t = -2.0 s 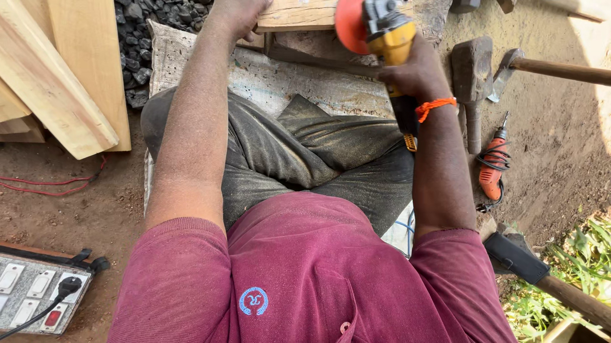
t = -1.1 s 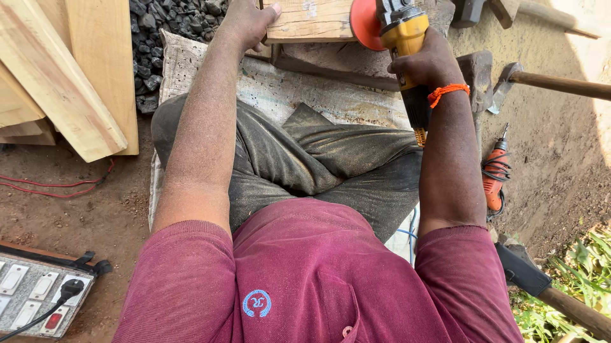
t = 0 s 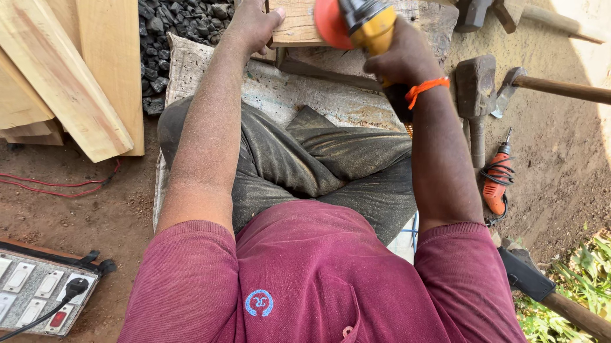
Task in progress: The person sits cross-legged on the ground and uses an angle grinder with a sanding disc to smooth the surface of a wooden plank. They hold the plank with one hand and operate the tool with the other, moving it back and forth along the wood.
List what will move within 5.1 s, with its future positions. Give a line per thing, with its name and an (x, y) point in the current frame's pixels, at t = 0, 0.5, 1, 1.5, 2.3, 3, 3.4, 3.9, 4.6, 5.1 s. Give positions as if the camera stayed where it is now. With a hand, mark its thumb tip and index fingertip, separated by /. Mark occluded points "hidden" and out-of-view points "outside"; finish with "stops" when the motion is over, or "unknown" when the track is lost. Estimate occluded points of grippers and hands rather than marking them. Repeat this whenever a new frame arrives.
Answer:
yellow angle grinder with red disc: (378, 40) (414, 62) (400, 61) (442, 64) (416, 52) (445, 53) (440, 70) (453, 73) (444, 70) (438, 65)
short cracked wooden plank: (305, 23) (330, 25) (324, 25) (344, 23) (335, 23) (346, 23) (353, 20) (351, 26) (343, 28) (338, 27)
left hand: (280, 13)/outside (279, 13)/(274, 10) outside (296, 52)/outside (294, 53)/outside (293, 56)/outside (293, 55)/outside (293, 55)/outside (294, 55)/(282, 2) (294, 53)/(278, 4)
right hand: (372, 69)/(385, 32) (399, 85)/(420, 53) (388, 86)/(405, 54) (423, 81)/(435, 58) (403, 77)/(424, 46) (427, 74)/(440, 53) (428, 89)/(447, 68) (439, 87)/(455, 69) (433, 86)/(455, 66) (423, 85)/(444, 64)

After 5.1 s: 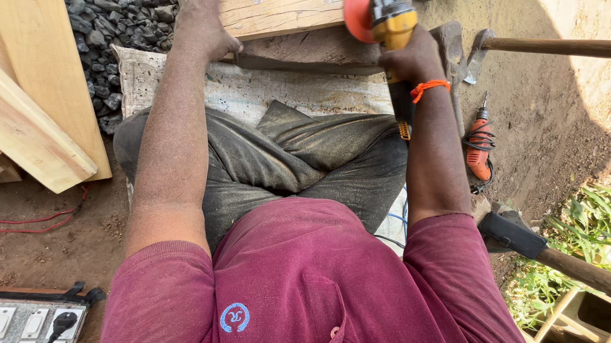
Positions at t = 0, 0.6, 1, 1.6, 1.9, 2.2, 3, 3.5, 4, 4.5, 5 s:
yellow angle grinder with red disc: (395, 40) (403, 40) (399, 33) (370, 20) (396, 22) (388, 32) (402, 48) (396, 44) (390, 31) (364, 12) (439, 73)
short cracked wooden plank: (286, 14) (292, 11) (290, 11) (284, 11) (288, 9) (285, 12) (294, 13) (291, 12) (286, 8) (288, 8) outside
right hand: (383, 63)/(401, 38) (390, 61)/(397, 38) (386, 55)/(394, 35) (362, 50)/(368, 24) (383, 46)/(391, 27) (374, 54)/(382, 32) (390, 67)/(403, 44) (382, 63)/(394, 37) (374, 53)/(387, 27) (354, 39)/(366, 13) (435, 78)/(426, 66)

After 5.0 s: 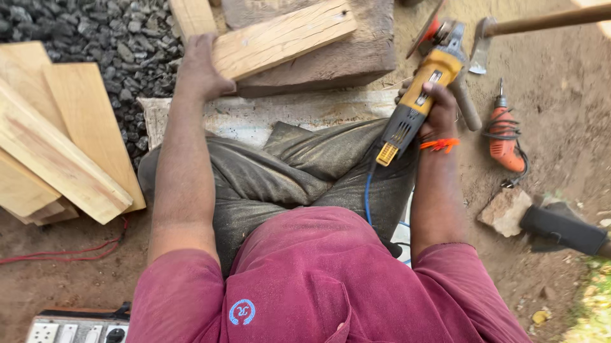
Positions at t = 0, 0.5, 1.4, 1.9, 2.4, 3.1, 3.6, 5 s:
yellow angle grinder with red disc: (430, 81) (420, 90) (405, 99) (417, 90) (412, 90) (378, 74) (363, 70) (365, 54)
short cracked wooden plank: (283, 40) (281, 45) outside (249, 50) (260, 52) (269, 62) (267, 60) (267, 55)
left hand: (235, 91)/(216, 37) (241, 78)/(214, 70) outside (184, 59)/(176, 46) (201, 54)/(195, 64) (212, 58)/(198, 70) (217, 58)/(204, 68) (217, 56)/(198, 60)
right hand: (425, 87)/(416, 77) (422, 93)/(405, 82) (410, 97)/(396, 85) (422, 92)/(407, 81) (402, 97)/(402, 79) (363, 92)/(377, 61) (355, 92)/(365, 63) (357, 77)/(361, 53)

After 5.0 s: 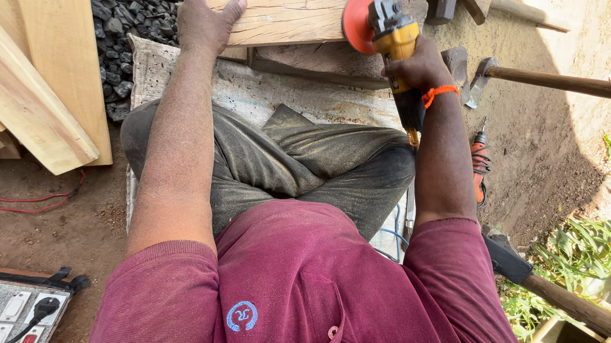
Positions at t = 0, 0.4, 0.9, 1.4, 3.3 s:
yellow angle grinder with red disc: (398, 51) (408, 53) (412, 42) (402, 36) (397, 67)
left hand: (242, 5)/(216, 2) (243, 4)/outside (244, 5)/outside (245, 6)/outside (205, 3)/(203, 9)
right hand: (385, 73)/(393, 49) (394, 73)/(405, 51) (392, 61)/(411, 36) (388, 57)/(407, 32) (384, 88)/(398, 64)

